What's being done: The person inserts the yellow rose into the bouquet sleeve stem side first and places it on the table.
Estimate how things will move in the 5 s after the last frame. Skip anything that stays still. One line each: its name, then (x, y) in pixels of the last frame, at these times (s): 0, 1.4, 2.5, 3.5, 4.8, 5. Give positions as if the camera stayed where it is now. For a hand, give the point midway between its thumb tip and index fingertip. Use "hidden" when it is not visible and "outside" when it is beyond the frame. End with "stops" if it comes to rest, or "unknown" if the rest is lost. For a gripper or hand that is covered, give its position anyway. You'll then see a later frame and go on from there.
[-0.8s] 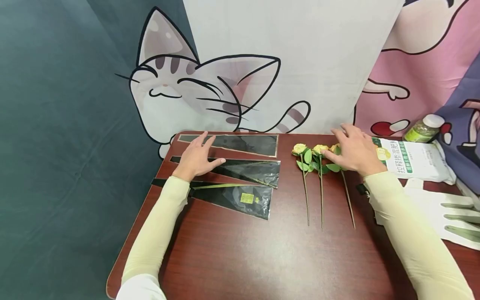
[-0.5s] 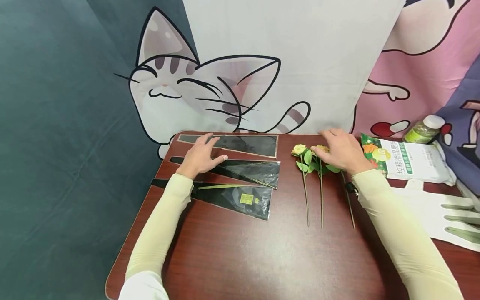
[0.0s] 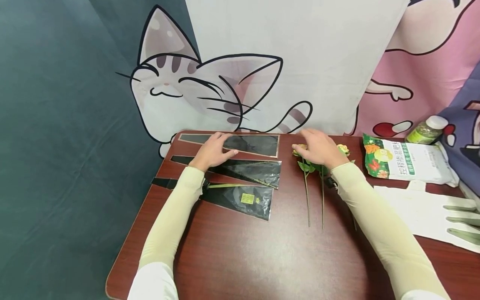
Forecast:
left hand: (234, 142) (256, 145) (257, 144) (257, 143) (266, 137) (267, 138)
right hand: (295, 140) (275, 144) (272, 141) stops

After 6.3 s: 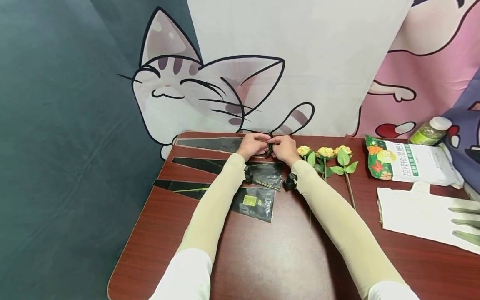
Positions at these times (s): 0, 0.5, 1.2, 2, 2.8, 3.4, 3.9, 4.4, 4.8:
yellow rose: (307, 157) (307, 157) (307, 157) (307, 157) (306, 179) (308, 169) (311, 150) (313, 133) (314, 124)
right hand: (271, 143) (272, 142) (279, 144) (312, 179) (307, 195) (308, 182) (306, 162) (303, 145) (301, 133)

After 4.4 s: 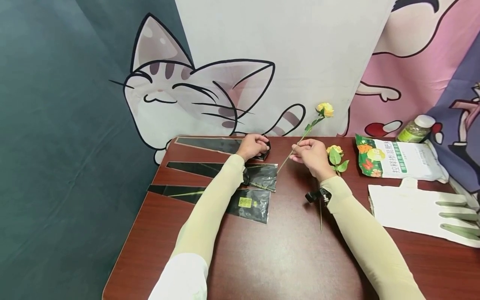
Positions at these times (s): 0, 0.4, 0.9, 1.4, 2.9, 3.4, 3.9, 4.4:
yellow rose: (305, 134) (305, 124) (310, 122) (305, 126) (292, 130) (293, 129) (292, 131) (290, 133)
right hand: (295, 146) (293, 134) (294, 130) (290, 133) (282, 136) (287, 134) (285, 136) (282, 139)

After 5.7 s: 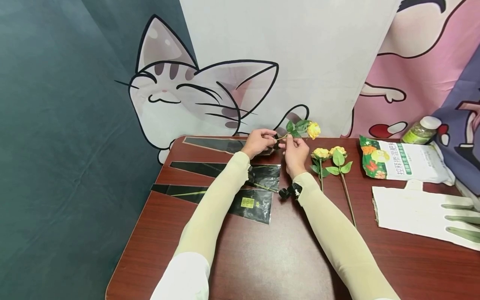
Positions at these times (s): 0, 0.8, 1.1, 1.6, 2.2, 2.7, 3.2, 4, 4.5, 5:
yellow rose: (289, 135) (287, 136) (285, 137) (282, 137) stops
right hand: (288, 135) (292, 137) (288, 138) (282, 139) (286, 134) (288, 136) (283, 137) (276, 140) (279, 139) (290, 135)

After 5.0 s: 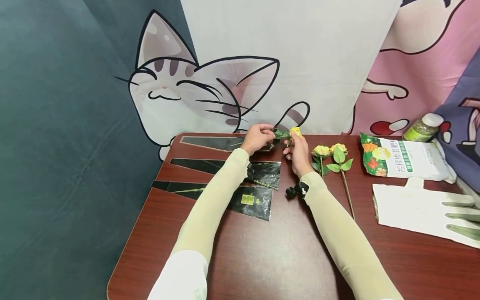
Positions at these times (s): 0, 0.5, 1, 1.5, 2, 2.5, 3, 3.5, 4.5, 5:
yellow rose: (281, 136) (277, 137) (277, 137) (278, 137) (279, 137) (279, 139) (278, 141) (277, 144) (273, 146) (272, 148)
right hand: (291, 133) (289, 134) (289, 135) (286, 136) (285, 137) (282, 139) (280, 139) (278, 139) (275, 142) (279, 141)

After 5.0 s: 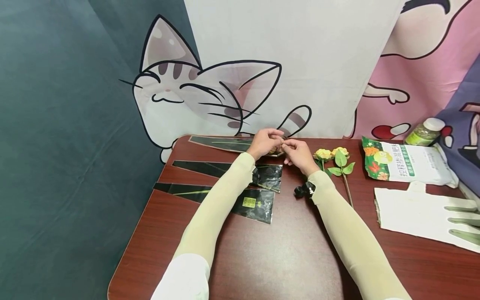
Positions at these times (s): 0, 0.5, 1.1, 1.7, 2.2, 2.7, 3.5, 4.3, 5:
yellow rose: (274, 150) (271, 149) (266, 147) (266, 148) (267, 146) (259, 146) stops
black bouquet sleeve with gold lines: (259, 175) (259, 175) (259, 175) (259, 175) (259, 175) (259, 175) (259, 175) (240, 177) (239, 175)
left hand: (283, 138) (280, 136) (265, 144) (263, 144) (265, 147) (262, 143) (259, 170) stops
right hand: (281, 144) (285, 143) (281, 143) (286, 141) (288, 142) (291, 148) (278, 168) (276, 170) (281, 166)

